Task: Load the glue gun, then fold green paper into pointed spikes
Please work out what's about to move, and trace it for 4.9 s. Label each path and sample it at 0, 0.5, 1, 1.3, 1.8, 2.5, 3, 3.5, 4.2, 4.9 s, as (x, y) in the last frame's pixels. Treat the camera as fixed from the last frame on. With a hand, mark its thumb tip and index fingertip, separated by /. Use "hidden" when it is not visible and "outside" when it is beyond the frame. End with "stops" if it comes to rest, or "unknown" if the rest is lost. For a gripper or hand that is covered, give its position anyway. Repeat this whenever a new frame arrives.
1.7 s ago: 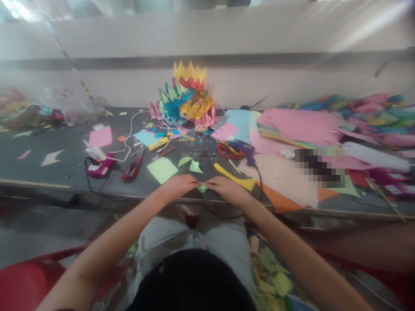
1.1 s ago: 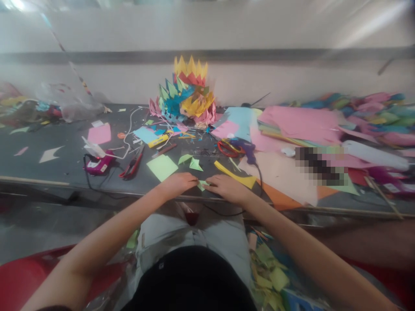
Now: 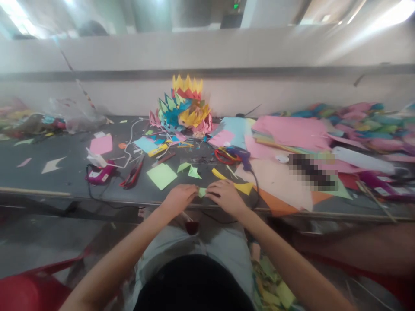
folded green paper spike: (202, 192) (201, 192) (201, 191) (201, 191) (200, 191) (200, 191) (201, 178) stops
light green paper square: (161, 175) (161, 175) (161, 175) (161, 175) (161, 175) (161, 175) (161, 175) (163, 175) (198, 194) (195, 193)
left hand: (197, 194)/(199, 193) (196, 189)/(195, 191) (196, 188)/(195, 189) (196, 188)/(195, 188) (195, 189)/(195, 186) (196, 189)/(195, 185) (170, 182)/(166, 175) (165, 184)/(166, 184) (192, 195)/(192, 197) (189, 192)/(192, 193)
right hand: (205, 193)/(206, 194) (205, 190)/(205, 192) (203, 191)/(206, 195) (204, 190)/(206, 195) (203, 188)/(206, 191) (202, 187)/(204, 189) (207, 178)/(206, 181) (208, 191)/(206, 193) (205, 195)/(205, 200) (201, 191)/(204, 196)

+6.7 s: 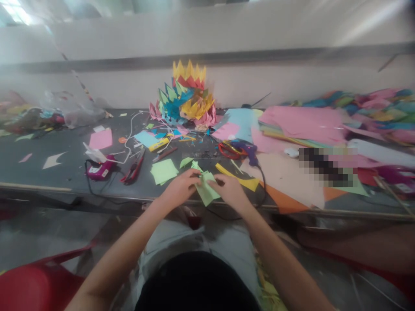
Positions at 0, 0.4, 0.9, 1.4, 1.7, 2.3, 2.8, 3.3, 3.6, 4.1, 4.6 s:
light green paper square: (207, 190) (204, 192) (204, 193) (205, 197) stops
left hand: (194, 184)/(201, 187) (196, 184)/(196, 178) (196, 186)/(195, 183) (201, 196)/(204, 192) (202, 198)/(205, 195) (203, 201)/(205, 197) (203, 200)/(205, 197) (203, 201)/(205, 197) (203, 200)/(205, 197) (208, 202)/(206, 193) (210, 215)/(207, 190)
right hand: (207, 181)/(211, 187) (208, 181)/(211, 189) (209, 186)/(204, 183) (209, 193)/(204, 191) (209, 195)/(203, 192) (210, 196)/(203, 194) (210, 196)/(203, 193) (210, 196)/(204, 192) (210, 196)/(203, 193) (209, 195)/(203, 193) (214, 197)/(216, 204)

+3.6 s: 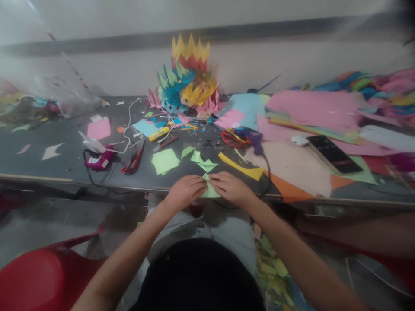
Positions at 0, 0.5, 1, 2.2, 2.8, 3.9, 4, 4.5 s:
folded green paper spike: (208, 166) (208, 166) (208, 166) (208, 166) (198, 162) stops
light green paper square: (209, 187) (210, 189) (211, 188) (211, 178) (217, 178) (210, 174) stops
left hand: (206, 190)/(208, 187) (212, 191)/(209, 183) (214, 204)/(210, 180) (216, 191)/(207, 187) (211, 180)/(212, 177) (207, 189)/(209, 191) (207, 190)/(209, 192) (209, 192)/(211, 189)
right hand: (213, 186)/(206, 182) (212, 185)/(206, 183) (218, 186)/(219, 193) (214, 190)/(211, 187) (222, 191)/(218, 191) (213, 176)/(215, 179) stops

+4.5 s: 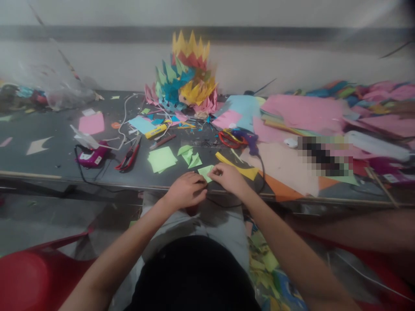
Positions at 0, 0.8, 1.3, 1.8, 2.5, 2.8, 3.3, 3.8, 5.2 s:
right hand: (209, 174)/(212, 177) (220, 181)/(219, 186) (221, 183)/(218, 179) (213, 188)/(210, 189) (207, 179)/(210, 181) (207, 178)/(211, 180) (217, 177)/(216, 180) (215, 185)/(211, 184) (218, 180)/(215, 181)

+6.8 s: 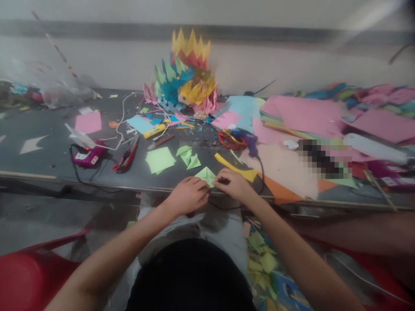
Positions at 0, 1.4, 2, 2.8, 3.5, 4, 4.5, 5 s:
light green paper square: (206, 176) (204, 173) (202, 186) (203, 186) (204, 185) (202, 178) (205, 173) (205, 174)
left hand: (209, 195)/(208, 191) (205, 179)/(206, 170) (197, 177)/(200, 180) (197, 178)/(200, 179) (196, 178)/(199, 177) (197, 174)/(200, 173) (206, 184)/(206, 187) (205, 184)/(207, 187)
right hand: (214, 182)/(216, 185) (205, 187)/(205, 177) (208, 176)/(204, 177) (210, 179)/(203, 179) (217, 180)/(210, 180) (207, 186)/(206, 183) (213, 186)/(210, 188) (212, 180)/(214, 183)

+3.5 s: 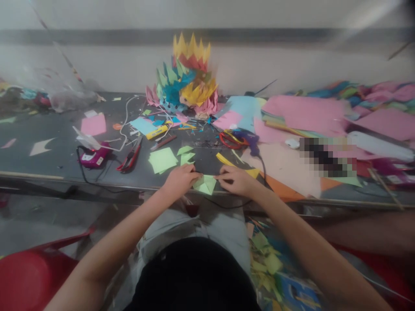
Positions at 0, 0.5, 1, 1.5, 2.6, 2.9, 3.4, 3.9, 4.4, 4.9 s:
light green paper square: (206, 184) (203, 178) (207, 172) (207, 173) (205, 174) (207, 175) (202, 171) (205, 182) stops
left hand: (198, 178)/(201, 177) (199, 173)/(202, 173) (208, 184)/(208, 186) (207, 183)/(209, 186) (205, 195)/(208, 186) (201, 181)/(205, 174) (206, 173)/(207, 166) (199, 174)/(201, 177) stops
right hand: (218, 179)/(211, 179) (209, 186)/(208, 183) (215, 185)/(212, 187) (214, 180)/(216, 182) (216, 180)/(215, 178) (217, 178)/(215, 176) (207, 180)/(206, 172) (213, 175)/(208, 172) stops

